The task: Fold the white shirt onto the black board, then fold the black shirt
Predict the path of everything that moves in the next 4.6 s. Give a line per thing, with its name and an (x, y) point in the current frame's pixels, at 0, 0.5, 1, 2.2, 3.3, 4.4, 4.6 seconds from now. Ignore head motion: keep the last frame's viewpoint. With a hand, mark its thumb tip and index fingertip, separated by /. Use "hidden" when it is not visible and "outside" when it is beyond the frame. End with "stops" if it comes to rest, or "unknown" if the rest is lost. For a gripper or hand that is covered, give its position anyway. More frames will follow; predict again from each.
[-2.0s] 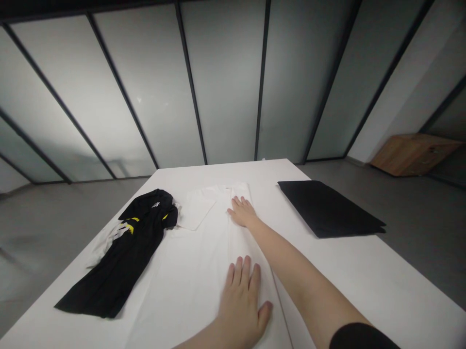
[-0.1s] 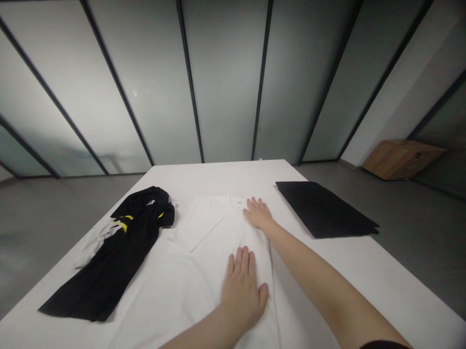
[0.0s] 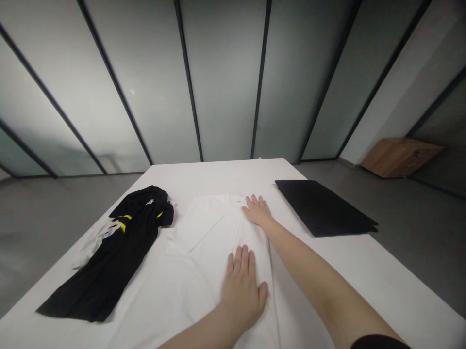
white shirt: (213, 266) (211, 266) (211, 266) (211, 267) (213, 254) (214, 251) (214, 248)
left hand: (260, 284)/(253, 252) (265, 286)/(254, 251) (267, 284)/(250, 253) (269, 285)/(251, 252) (270, 283)/(255, 252) (278, 307)/(264, 266) (277, 281)/(261, 251)
right hand: (243, 207)/(247, 198) (244, 200)/(246, 190) (245, 227)/(248, 215) (242, 218)/(238, 210) (238, 204)/(239, 196) (229, 228)/(235, 214) (230, 219)/(234, 207)

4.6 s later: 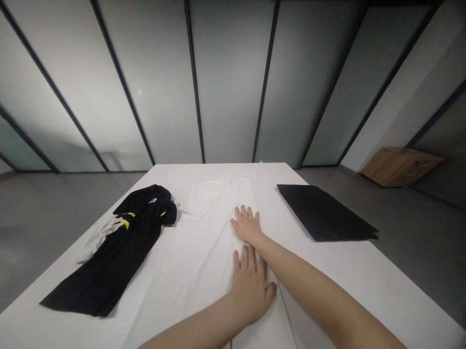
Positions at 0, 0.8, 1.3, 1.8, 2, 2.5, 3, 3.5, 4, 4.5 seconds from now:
white shirt: (216, 248) (232, 232) (232, 240) (233, 244) (233, 245) (235, 238) (234, 233) (236, 236) stops
left hand: (278, 283)/(262, 253) (220, 256)/(217, 240) (218, 261)/(215, 255) (209, 243)/(208, 232) (206, 241)/(203, 230) (205, 239)/(202, 228) (204, 243)/(202, 231) (204, 241)/(202, 243) (198, 224)/(193, 214) (192, 207)/(190, 203)
right hand: (232, 220)/(236, 208) (246, 200)/(243, 198) (245, 227)/(246, 217) (249, 234)/(250, 220) (249, 234)/(250, 220) (244, 218)/(244, 206) (245, 212)/(242, 204) (252, 243)/(249, 235) (207, 332)/(198, 323) (207, 344)/(206, 337)

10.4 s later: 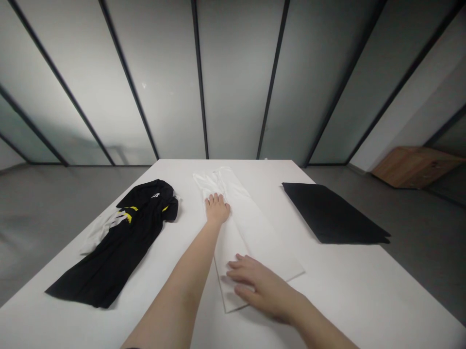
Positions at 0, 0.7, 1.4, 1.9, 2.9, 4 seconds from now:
white shirt: (239, 231) (232, 229) (226, 230) (224, 242) (231, 257) (230, 266)
left hand: (226, 204)/(222, 196) (226, 204)/(226, 195) (223, 203)/(221, 197) (227, 212)/(223, 207) (246, 252)/(242, 229) (234, 245)/(230, 241)
right hand: (237, 291)/(226, 272) (240, 289)/(230, 281) (246, 293)/(241, 289) (248, 278)/(238, 273) (252, 258)/(244, 255) (238, 296)/(233, 297)

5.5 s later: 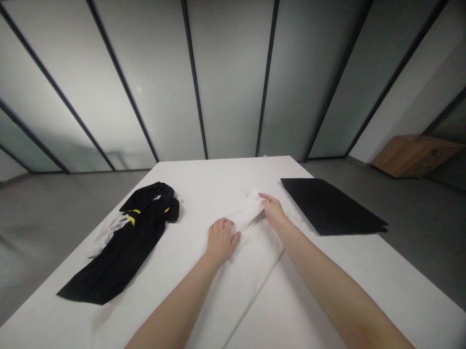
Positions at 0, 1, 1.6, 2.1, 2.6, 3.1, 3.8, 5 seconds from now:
left hand: (237, 232)/(234, 226) (236, 232)/(234, 240) (220, 224)/(225, 223) (230, 234)/(230, 221) (230, 234)/(223, 219) (223, 230)/(218, 219) (232, 234)/(225, 218) (244, 244)/(236, 226)
right hand: (258, 202)/(256, 194) (260, 205)/(256, 201) (225, 226)/(226, 212) (242, 201)/(248, 193) (250, 195)/(251, 191) (254, 192)/(256, 190) (227, 208)/(226, 200) (241, 207)/(238, 203)

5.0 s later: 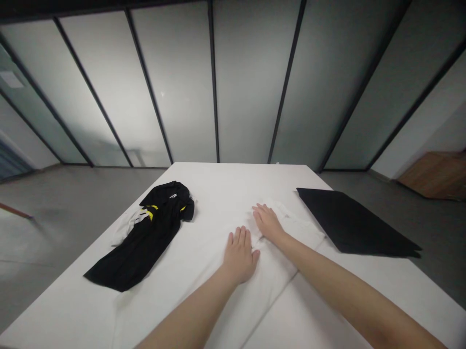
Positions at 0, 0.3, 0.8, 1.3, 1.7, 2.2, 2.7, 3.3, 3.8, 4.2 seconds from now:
white shirt: (245, 264) (241, 264) (238, 255) (235, 243) (234, 238) (237, 234) (242, 233) (240, 233) (242, 231) (243, 217)
left hand: (257, 250)/(249, 231) (257, 250)/(249, 231) (250, 232)/(241, 219) (244, 209)/(234, 202) (240, 202)/(229, 195) (257, 206)/(256, 200) (259, 201)/(254, 196) (258, 221)/(256, 210) (242, 255)/(238, 236) (244, 234)/(239, 219)
right hand: (256, 212)/(252, 208) (263, 254)/(264, 238) unknown

